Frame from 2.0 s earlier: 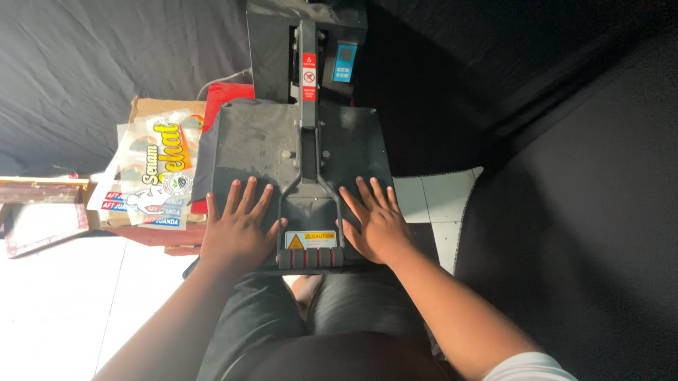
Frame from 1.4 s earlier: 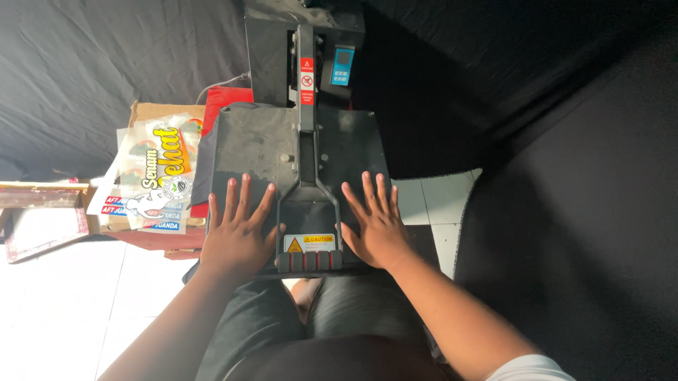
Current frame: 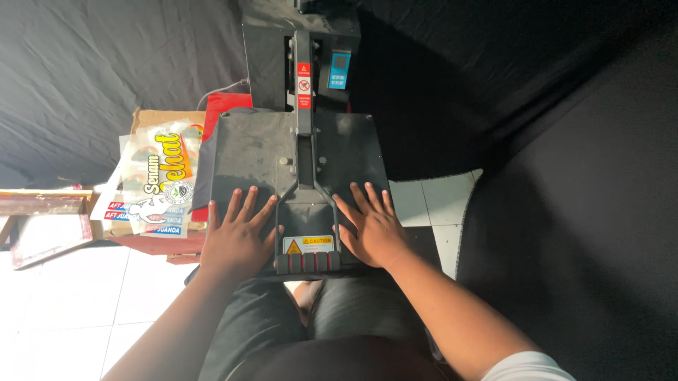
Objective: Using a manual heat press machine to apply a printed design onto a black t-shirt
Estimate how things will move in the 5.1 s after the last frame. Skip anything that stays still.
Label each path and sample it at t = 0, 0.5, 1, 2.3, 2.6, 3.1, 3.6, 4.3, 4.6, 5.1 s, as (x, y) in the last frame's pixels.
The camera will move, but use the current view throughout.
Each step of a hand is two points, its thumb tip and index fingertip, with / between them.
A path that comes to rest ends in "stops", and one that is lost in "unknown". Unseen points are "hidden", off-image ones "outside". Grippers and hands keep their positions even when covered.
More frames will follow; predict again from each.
left hand: (281, 229)/(274, 198) (279, 230)/(273, 195) (280, 231)/(261, 185) (281, 228)/(274, 195) (281, 228)/(267, 187) (282, 227)/(274, 195) (274, 216)/(260, 190) (292, 246)/(280, 206) (275, 247)/(258, 211) (266, 219)/(249, 192)
right hand: (340, 229)/(335, 197) (339, 228)/(336, 193) (339, 227)/(342, 186) (338, 227)/(335, 195) (340, 224)/(342, 185) (335, 227)/(334, 195) (347, 209)/(351, 185) (329, 247)/(327, 211) (367, 234)/(371, 206) (350, 211)/(363, 184)

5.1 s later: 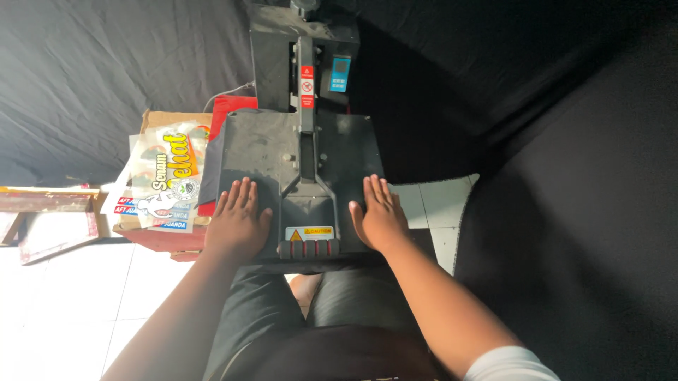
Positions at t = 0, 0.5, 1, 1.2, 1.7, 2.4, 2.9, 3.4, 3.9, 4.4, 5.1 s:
left hand: (271, 214)/(255, 188) (281, 219)/(265, 186) (282, 220)/(273, 182) (281, 223)/(276, 192) (283, 223)/(273, 184) (287, 228)/(279, 191) stops
right hand: (351, 208)/(364, 183) (341, 218)/(348, 184) (343, 215)/(343, 180) (344, 225)/(337, 194) (342, 224)/(338, 188) (337, 225)/(337, 191) (337, 226)/(337, 193) (337, 224)/(336, 192) (337, 222)/(337, 190) (341, 222)/(338, 189) (340, 225)/(336, 194)

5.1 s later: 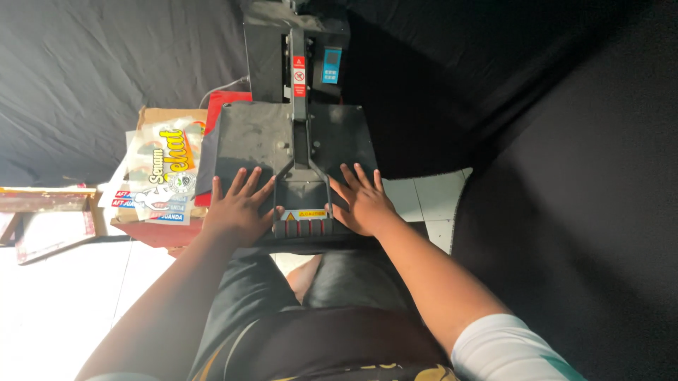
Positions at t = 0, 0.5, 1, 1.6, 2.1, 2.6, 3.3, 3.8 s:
left hand: (279, 209)/(274, 179) (282, 209)/(274, 174) (280, 207)/(267, 169) (283, 208)/(274, 177) (282, 210)/(273, 175) (263, 199)/(238, 174) (258, 222)/(245, 193) (231, 206)/(215, 200)
right hand: (332, 207)/(328, 178) (336, 207)/(333, 173) (334, 204)/(336, 164) (332, 206)/(328, 178) (333, 209)/(329, 176) (357, 193)/(371, 169) (360, 208)/(362, 181) (375, 195)/(379, 175)

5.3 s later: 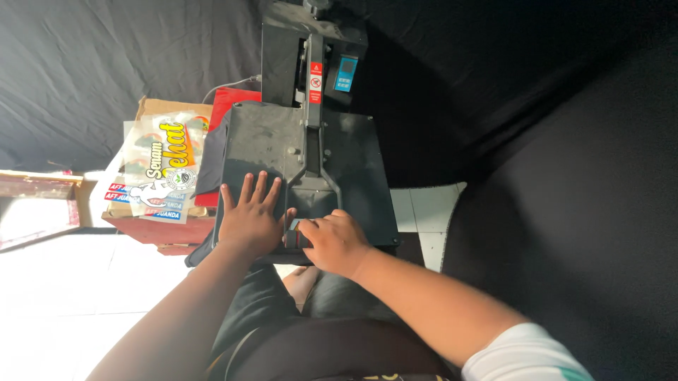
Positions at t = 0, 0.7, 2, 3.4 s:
left hand: (294, 209)/(277, 182) (327, 252)/(322, 232) (350, 256)/(334, 226) (219, 244)/(226, 228)
right hand: (303, 243)/(307, 232) (341, 219)/(343, 190) (398, 241)/(393, 245) (405, 232)/(398, 239)

